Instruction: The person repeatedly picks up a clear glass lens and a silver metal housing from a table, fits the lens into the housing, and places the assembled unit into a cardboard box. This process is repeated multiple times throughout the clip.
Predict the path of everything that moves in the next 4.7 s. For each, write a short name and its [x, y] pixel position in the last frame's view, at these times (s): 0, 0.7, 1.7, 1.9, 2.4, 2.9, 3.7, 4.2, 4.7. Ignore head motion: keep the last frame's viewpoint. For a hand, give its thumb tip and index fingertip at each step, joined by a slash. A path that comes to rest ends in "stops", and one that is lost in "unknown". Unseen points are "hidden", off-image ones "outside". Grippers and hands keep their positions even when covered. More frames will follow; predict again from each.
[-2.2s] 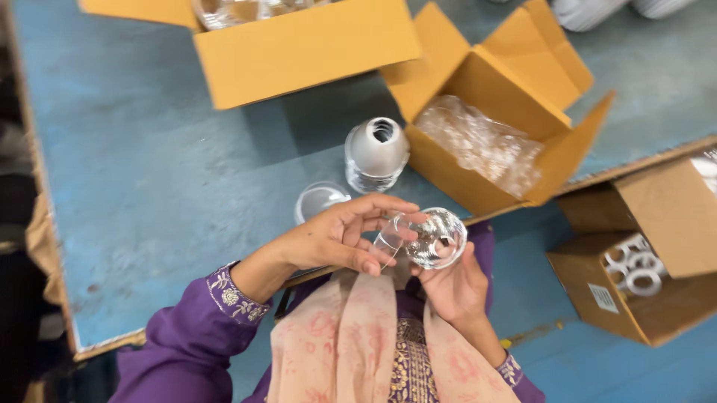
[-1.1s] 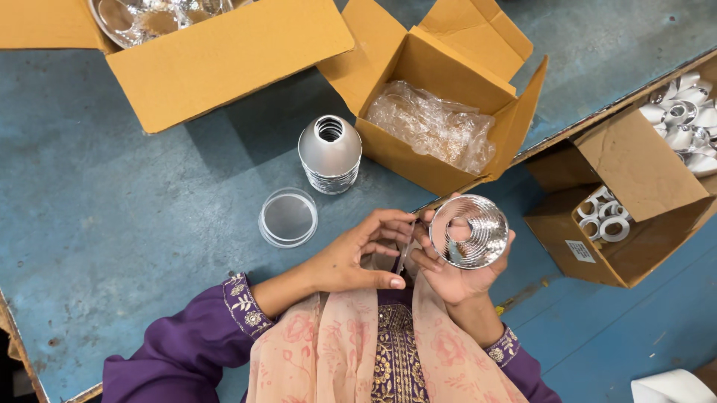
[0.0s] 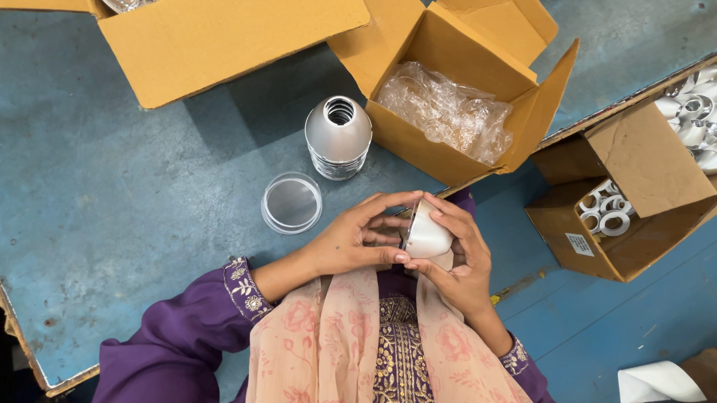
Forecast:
white-silver cone housing: [429, 231] [428, 233] [403, 234] [411, 239] [412, 241] [417, 236] [401, 244] [241, 37] outside
clear round lens: [410, 227] [409, 229] [402, 235] [411, 241] [411, 249] [415, 249] [401, 248] [261, 67] outside
left hand: [403, 258]/[416, 196] [402, 260]/[416, 197] [401, 264]/[421, 234] [408, 269]/[412, 212] [403, 255]/[407, 217] [404, 257]/[410, 226] [409, 248]/[416, 222] [256, 93]/outside outside
right hand: [408, 262]/[431, 214] [406, 263]/[429, 215] [413, 258]/[420, 210] [410, 237]/[417, 209] [415, 250]/[418, 226] [429, 256]/[433, 236] [418, 261]/[427, 223] [447, 260]/[444, 216] [450, 249]/[451, 223]

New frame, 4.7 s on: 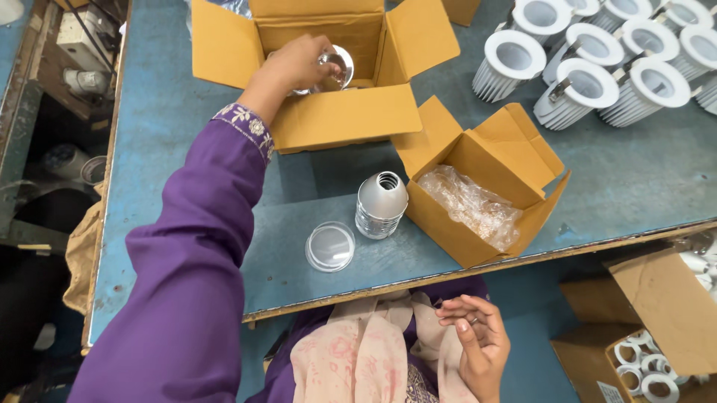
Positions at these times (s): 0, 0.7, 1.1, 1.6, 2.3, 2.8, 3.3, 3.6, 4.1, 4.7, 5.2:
white-silver cone housing: [383, 195] [383, 195] [383, 195] [385, 198] [399, 186] [427, 227] [432, 205] [417, 257] [406, 264] stops
clear round lens: [330, 246] [330, 246] [333, 246] [334, 218] [331, 201] [344, 210] [362, 223] [362, 235] [380, 253] stops
left hand: [334, 70]/[327, 49] [328, 274]/[344, 227] [328, 268]/[345, 224] [332, 243]/[351, 193] [294, 201]/[335, 170] [312, 206]/[331, 192] [341, 246]/[362, 196] [350, 259]/[371, 204] [361, 279]/[382, 223] stops
right hand: [459, 321]/[463, 298] [437, 310]/[437, 294] [420, 300]/[420, 286] [387, 208]/[393, 187] [396, 196]/[409, 185] [433, 236]/[415, 202] [440, 225]/[417, 201] [409, 272]/[422, 269] [396, 279]/[411, 275] stops

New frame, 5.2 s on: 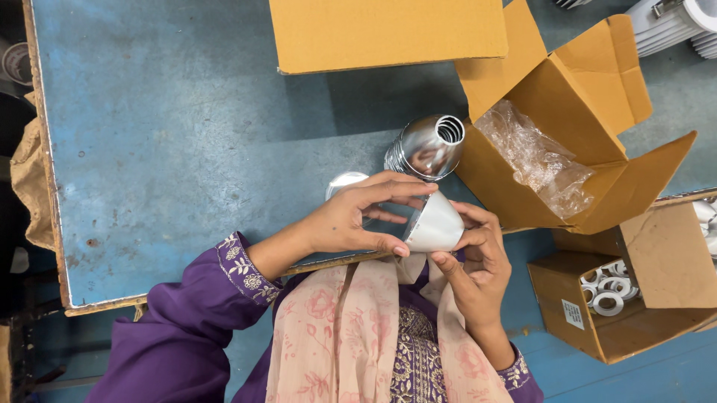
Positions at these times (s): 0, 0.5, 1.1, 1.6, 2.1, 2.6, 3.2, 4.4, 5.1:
white-silver cone housing: [434, 224] [427, 231] [427, 246] [414, 243] [415, 226] [407, 235] [403, 235] outside hidden
clear round lens: [417, 219] [409, 229] [419, 254] [410, 258] [411, 243] [405, 244] [402, 244] outside hidden
clear round lens: [347, 185] [347, 185] [347, 185] [347, 185] [347, 185] [347, 185] [347, 185] [347, 185] [346, 204]
left hand: [403, 257]/[432, 189] [400, 264]/[430, 215] [414, 265]/[429, 216] [417, 270]/[417, 220] [414, 251]/[419, 206] [417, 259]/[427, 231] [412, 249]/[421, 221] outside [343, 241]/[372, 187]
right hand: [435, 252]/[449, 248] [432, 267]/[462, 230] [420, 260]/[442, 228] [430, 261]/[432, 247] [447, 250]/[448, 236] [423, 256]/[428, 221] [426, 251]/[428, 218] [450, 266]/[449, 246] [429, 260]/[428, 244]

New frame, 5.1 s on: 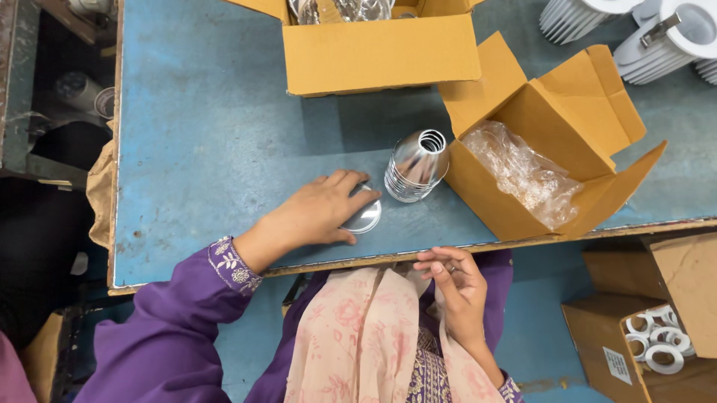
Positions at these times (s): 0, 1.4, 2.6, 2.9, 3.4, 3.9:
shiny silver cone housing: [421, 157] [447, 147] [459, 201] [446, 210] stops
clear round lens: [360, 212] [368, 153] [390, 196] [417, 208] stops
left hand: [354, 242]/[380, 192] [347, 152]/[374, 117] [378, 217]/[407, 154] [402, 238]/[426, 173] [404, 241]/[428, 184] [404, 242]/[428, 185]
right hand: [435, 265]/[435, 250] [451, 169]/[467, 156] [478, 216]/[480, 213] [445, 234]/[458, 226] stops

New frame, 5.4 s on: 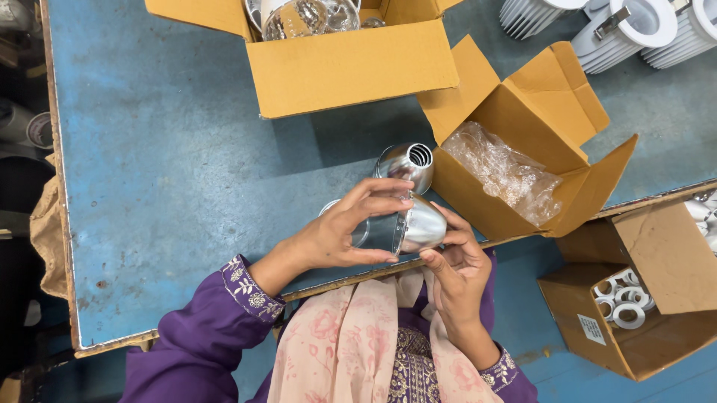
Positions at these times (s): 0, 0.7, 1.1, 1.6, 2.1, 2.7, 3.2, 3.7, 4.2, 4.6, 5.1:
shiny silver cone housing: [421, 224] [413, 230] [423, 234] [420, 245] [388, 236] [394, 247] [356, 230] [370, 121] [384, 12] stops
clear round lens: [401, 225] [408, 237] [423, 250] [417, 256] [387, 249] [394, 251] [357, 238] [371, 125] [384, 12] stops
left hand: [394, 263]/[408, 206] [413, 260]/[425, 251] [407, 262]/[413, 212] [409, 266]/[425, 225] [401, 266]/[404, 230] [400, 259]/[406, 243] [376, 225]/[375, 205] unknown
right hand: [425, 252]/[434, 244] [410, 246]/[434, 217] [421, 254]/[449, 220] [420, 266]/[430, 249] [418, 260]/[419, 240] [409, 260]/[407, 241] [414, 268]/[400, 252] [431, 278]/[420, 266] [450, 277]/[442, 268] [435, 270]/[429, 267] [437, 244]/[438, 234]

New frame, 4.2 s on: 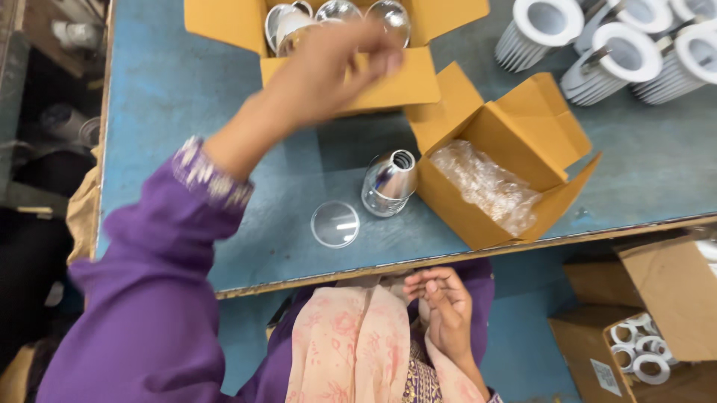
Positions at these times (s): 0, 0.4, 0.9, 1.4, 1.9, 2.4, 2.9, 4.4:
shiny silver cone housing: [393, 175] [393, 175] [393, 175] [383, 173] [387, 165] [400, 220] [394, 231] [397, 246]
clear round lens: [335, 224] [338, 231] [334, 217] [346, 186] [344, 180] [367, 211] [380, 229] [400, 254]
left hand: [379, 76]/[381, 67] [334, 258]/[349, 210] [330, 237]/[347, 192] [332, 197]/[350, 155] [329, 192]/[347, 149] [350, 229]/[369, 181] [361, 248]/[381, 200] [380, 262]/[388, 214]
right hand: [432, 285]/[425, 276] [416, 275]/[411, 272] [414, 245]/[416, 235] [394, 183]/[405, 168] [396, 179]/[410, 167] [397, 245]/[413, 241] [390, 256]/[406, 252] [391, 252]/[412, 225]

